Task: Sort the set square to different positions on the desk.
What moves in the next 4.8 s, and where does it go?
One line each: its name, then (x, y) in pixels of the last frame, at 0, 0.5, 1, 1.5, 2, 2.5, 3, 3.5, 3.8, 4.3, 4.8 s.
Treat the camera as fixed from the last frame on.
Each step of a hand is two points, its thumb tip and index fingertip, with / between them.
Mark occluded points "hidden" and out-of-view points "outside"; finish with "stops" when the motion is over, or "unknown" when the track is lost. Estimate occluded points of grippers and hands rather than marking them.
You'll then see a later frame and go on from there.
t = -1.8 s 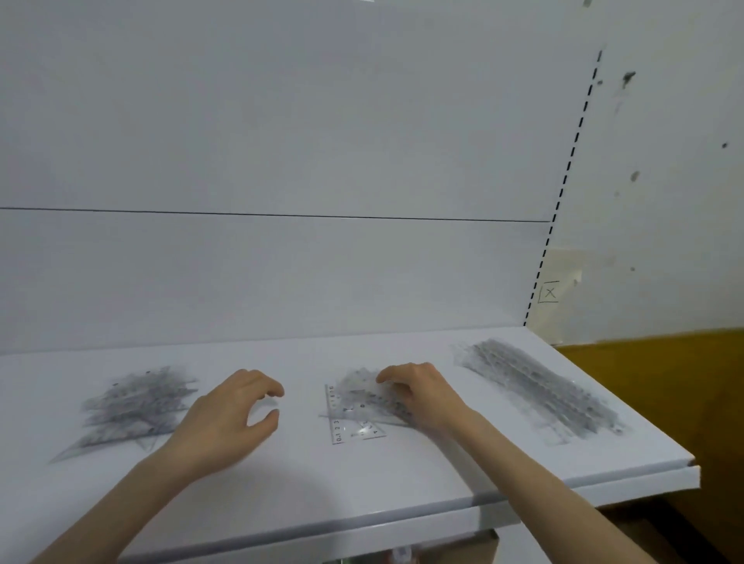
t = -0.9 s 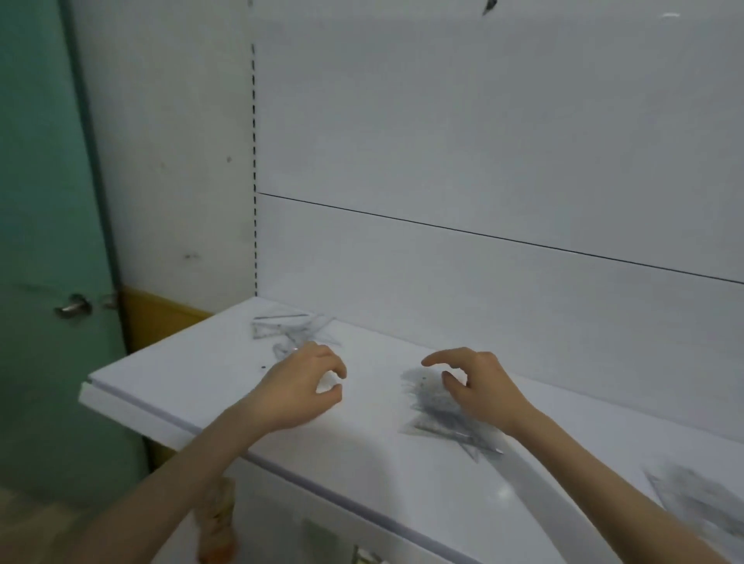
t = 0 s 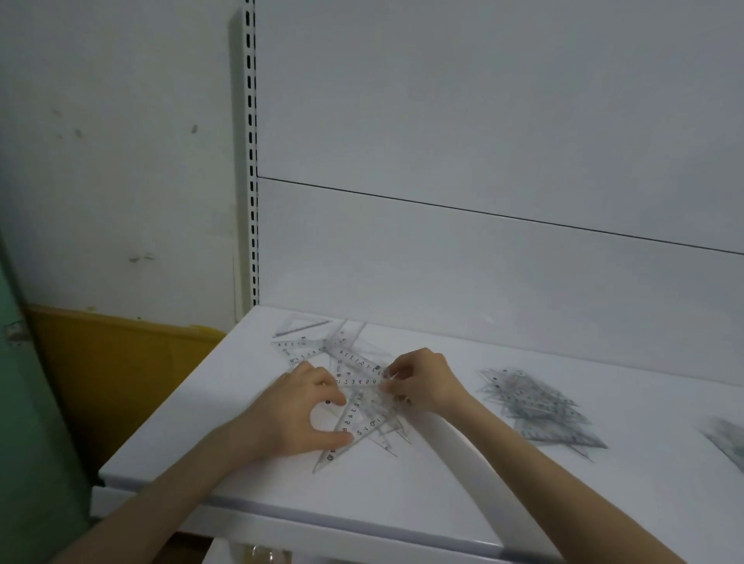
clear plastic set square: (370, 381) (386, 390) (479, 408) (742, 441) outside hidden hidden hidden hidden hidden hidden
clear numbered set square: (352, 370) (375, 371) (415, 355) (615, 385) (645, 415) outside outside hidden hidden hidden hidden
clear numbered set square: (349, 433) (349, 433) (349, 433) (349, 433) (349, 433) (349, 433) (349, 433) (349, 433) (349, 433) (385, 391) (395, 386)
clear plastic set square: hidden hidden hidden hidden hidden hidden hidden hidden hidden (365, 434) (343, 456)
left hand: (355, 439)/(351, 399) (378, 401)/(379, 342) (435, 370)/(420, 345) (685, 410)/(628, 390) (711, 452)/(688, 419) outside outside/(730, 409) (569, 429)/(548, 390) (400, 443)/(356, 389) (354, 432)/(349, 398) (333, 471)/(327, 445)
right hand: (383, 384)/(388, 379) (400, 380)/(405, 389) (508, 404)/(498, 380) outside outside outside outside (647, 398)/(620, 388) (412, 401)/(400, 380) (409, 387)/(409, 380) (420, 383)/(416, 376)

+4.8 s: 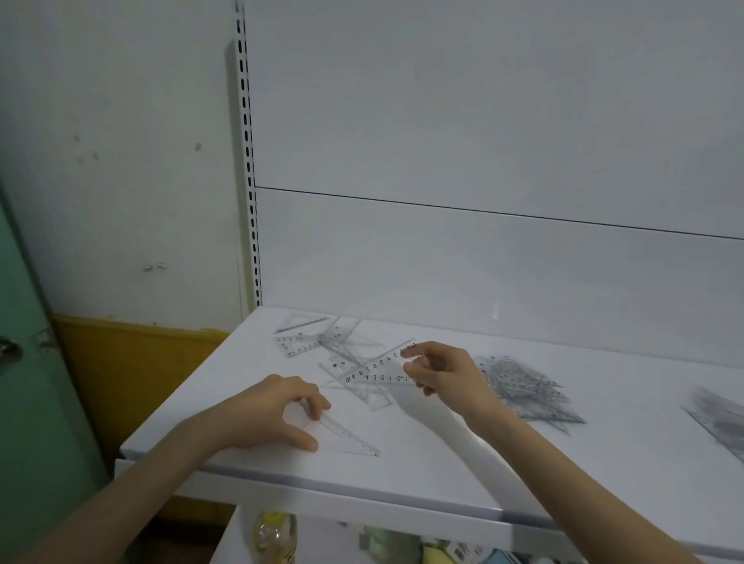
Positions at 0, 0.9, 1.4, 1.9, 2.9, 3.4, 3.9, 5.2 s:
clear numbered set square: (381, 369) (360, 391) (449, 398) outside outside hidden hidden hidden
clear plastic set square: (337, 436) (317, 465) (368, 381) (627, 410) outside outside hidden hidden
left hand: (325, 445)/(321, 423) (299, 510)/(321, 460) (360, 386)/(351, 384) (653, 421)/(617, 420) outside (690, 463)/(687, 451) (560, 442)/(543, 416) (341, 367)/(345, 359)
right hand: (405, 366)/(401, 360) (386, 384)/(383, 374) (492, 400)/(475, 369) outside outside outside (686, 389)/(639, 366) (379, 408)/(381, 387)

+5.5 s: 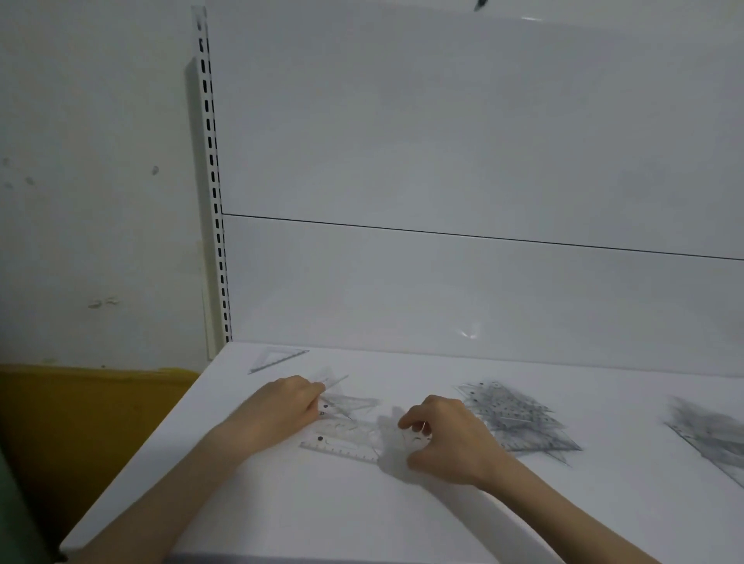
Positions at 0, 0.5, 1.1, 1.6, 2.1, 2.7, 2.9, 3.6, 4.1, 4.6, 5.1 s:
clear straight ruler: (374, 433) (428, 409) (586, 413) outside outside outside hidden hidden hidden hidden hidden
clear plastic set square: (328, 384) (343, 368) (486, 386) (687, 402) (707, 418) outside outside hidden hidden hidden hidden
clear plastic set square: (335, 443) (335, 443) (335, 443) (335, 443) (335, 443) (335, 443) (335, 443) (335, 443) (334, 445) (332, 453) (349, 423)
clear plastic set square: hidden hidden hidden hidden hidden hidden hidden hidden hidden (260, 426) (264, 404)
left hand: (313, 391)/(312, 395) (324, 372)/(325, 374) (473, 404)/(497, 369) (663, 419)/(686, 387) (707, 433)/(701, 396) outside outside/(709, 391) (501, 404)/(494, 384) (291, 440)/(286, 390) (258, 433)/(256, 434) (235, 417)/(244, 414)
right hand: (409, 451)/(391, 417) (469, 446)/(449, 414) (636, 486)/(618, 443) outside outside outside outside (599, 388)/(560, 364) (333, 456)/(331, 411) (363, 477)/(368, 478) (376, 438)/(364, 438)

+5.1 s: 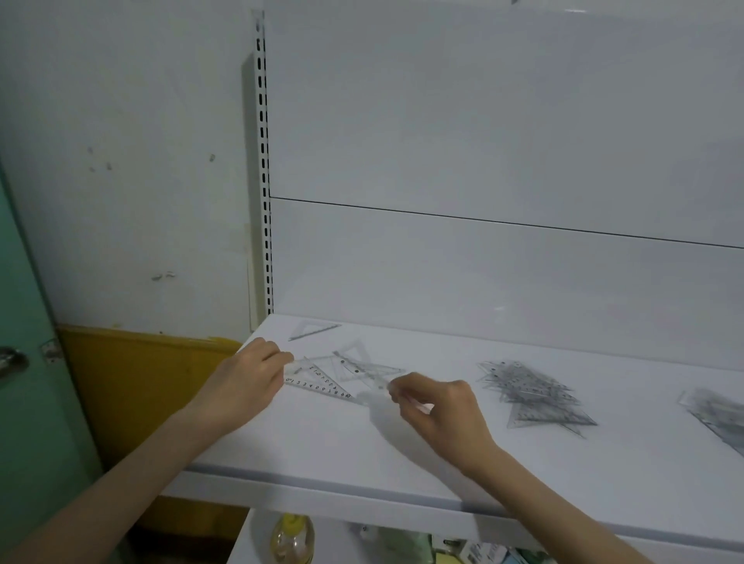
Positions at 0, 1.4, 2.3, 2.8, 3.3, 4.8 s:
clear plastic set square: (378, 381) (474, 375) hidden hidden hidden hidden
clear plastic set square: (305, 362) (414, 374) outside outside hidden hidden
clear numbered set square: (316, 381) (316, 381) (316, 381) (316, 381) (316, 381) (359, 325)
left hand: (281, 369)/(288, 368) (424, 389)/(409, 388) (683, 448)/(679, 430) (687, 442)/(674, 424) (429, 399)/(423, 385) (310, 357)/(337, 333)
right hand: (402, 392)/(392, 392) (542, 374)/(512, 349) outside outside (525, 364)/(494, 353) (466, 343)/(454, 346)

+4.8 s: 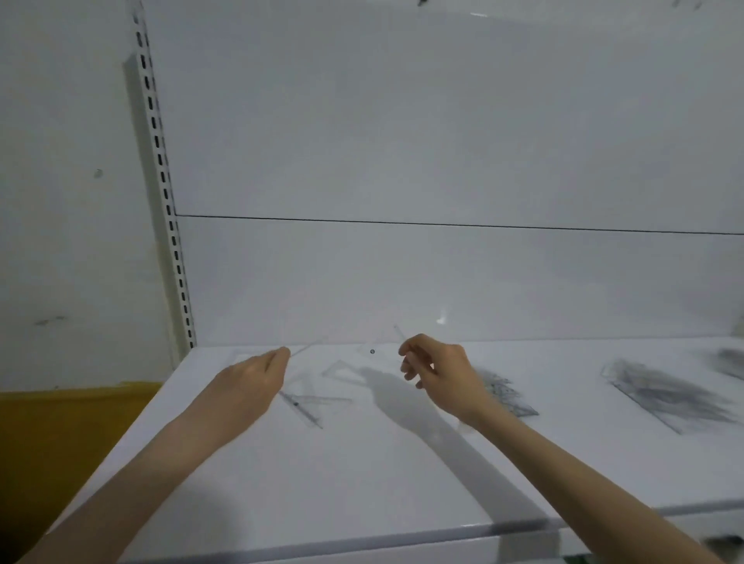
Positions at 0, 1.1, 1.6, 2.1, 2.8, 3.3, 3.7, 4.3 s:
clear numbered set square: (300, 350) (690, 331) (590, 345) (673, 350) (651, 377) (678, 383) hidden hidden
clear plastic set square: (381, 347) outside (625, 372) (628, 370) (633, 368) (633, 368) hidden hidden
left hand: (247, 394)/(275, 363) (674, 338)/(668, 344) (569, 350)/(573, 340) (653, 347)/(654, 330) (579, 378)/(588, 369) (565, 375)/(579, 372) (410, 379)/(419, 378) (281, 416)/(289, 408)
right hand: (415, 354)/(403, 359) outside (665, 376)/(630, 354) (682, 363)/(665, 333) (670, 370)/(668, 383) (666, 334)/(645, 338) (465, 343)/(451, 338) (349, 415)/(337, 415)

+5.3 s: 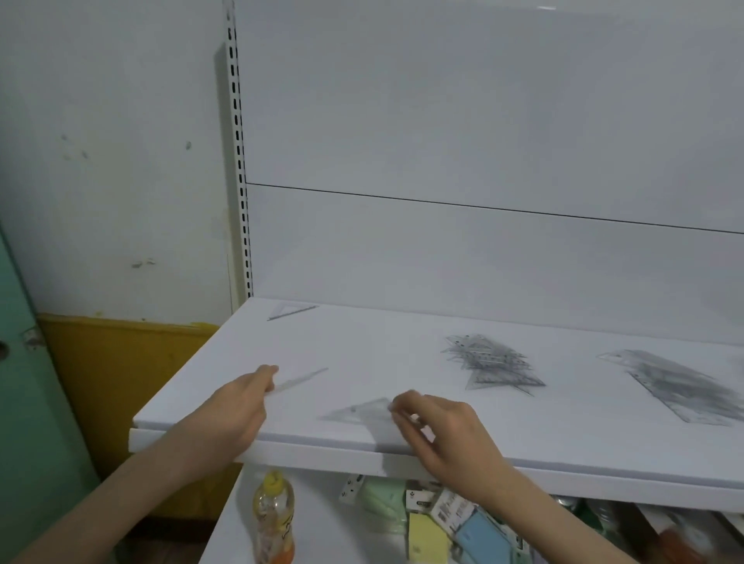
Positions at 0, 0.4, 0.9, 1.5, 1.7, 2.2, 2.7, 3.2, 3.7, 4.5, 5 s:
clear plastic set square: (296, 379) (369, 355) (357, 341) (455, 358) (516, 365) (739, 396) (672, 369) hidden hidden hidden hidden
clear plastic set square: (364, 413) (477, 352) (472, 345) (479, 337) hidden hidden hidden hidden hidden hidden hidden
clear dark-edged set square: (288, 309) (288, 309) (288, 309) (288, 309) (288, 309) (288, 309) (288, 309) (288, 309) (288, 309) (282, 334) (346, 433)
left hand: (265, 383)/(287, 354) (339, 362)/(336, 367) (341, 371)/(339, 350) (423, 379)/(424, 364) (487, 392)/(486, 380) (629, 401)/(633, 392) (615, 382)/(626, 373) (591, 363)/(585, 351) (323, 334)/(324, 326) (206, 345)/(208, 350) (350, 349)/(352, 355)
right hand: (394, 414)/(394, 415) (506, 374)/(490, 360) (509, 360)/(492, 352) (495, 360)/(498, 337) (543, 377)/(534, 363) outside (712, 367)/(709, 362) (707, 351)/(696, 339) (442, 314)/(435, 297) (249, 355)/(257, 343) (349, 440)/(355, 436)

